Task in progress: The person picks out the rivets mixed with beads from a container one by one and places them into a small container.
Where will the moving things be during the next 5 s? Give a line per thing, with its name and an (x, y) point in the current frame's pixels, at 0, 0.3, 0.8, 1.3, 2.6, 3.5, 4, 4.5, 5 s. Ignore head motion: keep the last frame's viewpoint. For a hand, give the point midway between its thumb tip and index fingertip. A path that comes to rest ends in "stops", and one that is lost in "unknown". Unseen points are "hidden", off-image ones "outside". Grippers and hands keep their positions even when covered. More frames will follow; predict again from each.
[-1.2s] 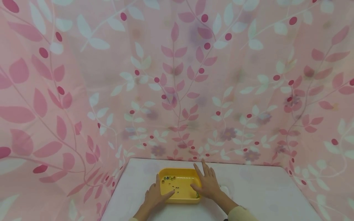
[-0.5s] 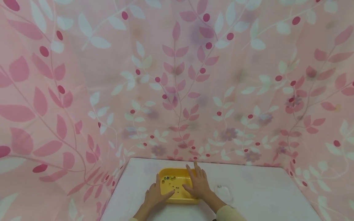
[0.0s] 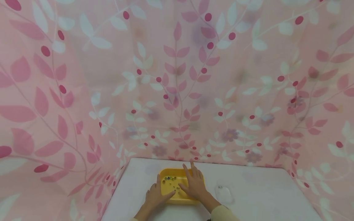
right hand: (180, 175) (179, 176) (176, 178) (175, 178) (171, 181) (170, 186) (170, 188) stops

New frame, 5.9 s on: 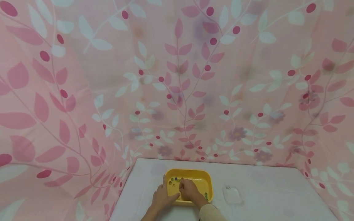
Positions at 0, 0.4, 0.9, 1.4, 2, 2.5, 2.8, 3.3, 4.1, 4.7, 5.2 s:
small metal rivet: hidden hidden hidden (180, 184) (183, 184) (184, 185) (185, 183) (188, 183) (190, 183) (195, 180) (196, 179)
right hand: (179, 191) (180, 191) (179, 190) (178, 186) (181, 186) (182, 186) (184, 184) (186, 184) (188, 184) (193, 182) (195, 180)

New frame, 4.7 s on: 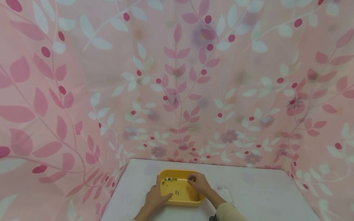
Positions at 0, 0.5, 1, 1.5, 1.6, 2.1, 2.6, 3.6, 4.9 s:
small metal rivet: (188, 180) (190, 179) (192, 178) (197, 178) (199, 178) (206, 178) (212, 178) (223, 181) (225, 185)
right hand: (186, 182) (188, 180) (191, 179) (196, 179) (197, 178) (204, 178) (211, 179) (223, 182) (225, 186)

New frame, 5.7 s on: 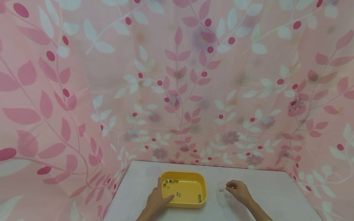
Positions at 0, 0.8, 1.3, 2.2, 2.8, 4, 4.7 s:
small metal rivet: (226, 188) (226, 189) (226, 189) (223, 195) stops
right hand: (226, 189) (226, 190) (226, 190) (225, 191) (228, 185) (243, 185) (243, 187)

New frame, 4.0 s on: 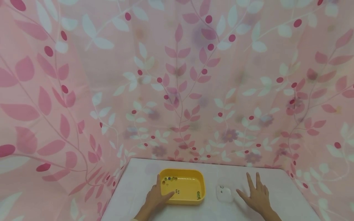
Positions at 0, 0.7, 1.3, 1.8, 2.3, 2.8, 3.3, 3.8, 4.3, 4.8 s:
right hand: (242, 183) (242, 184) (239, 184) (232, 181) (222, 178) (208, 179) (198, 179) (192, 182) (188, 183) (185, 183)

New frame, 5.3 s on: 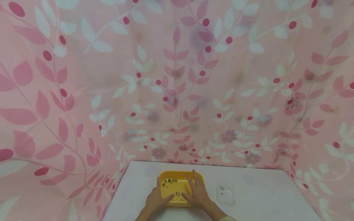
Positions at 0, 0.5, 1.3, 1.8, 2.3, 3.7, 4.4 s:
right hand: (183, 184) (181, 185) (178, 184) (178, 186) (178, 188) (177, 191) (178, 193)

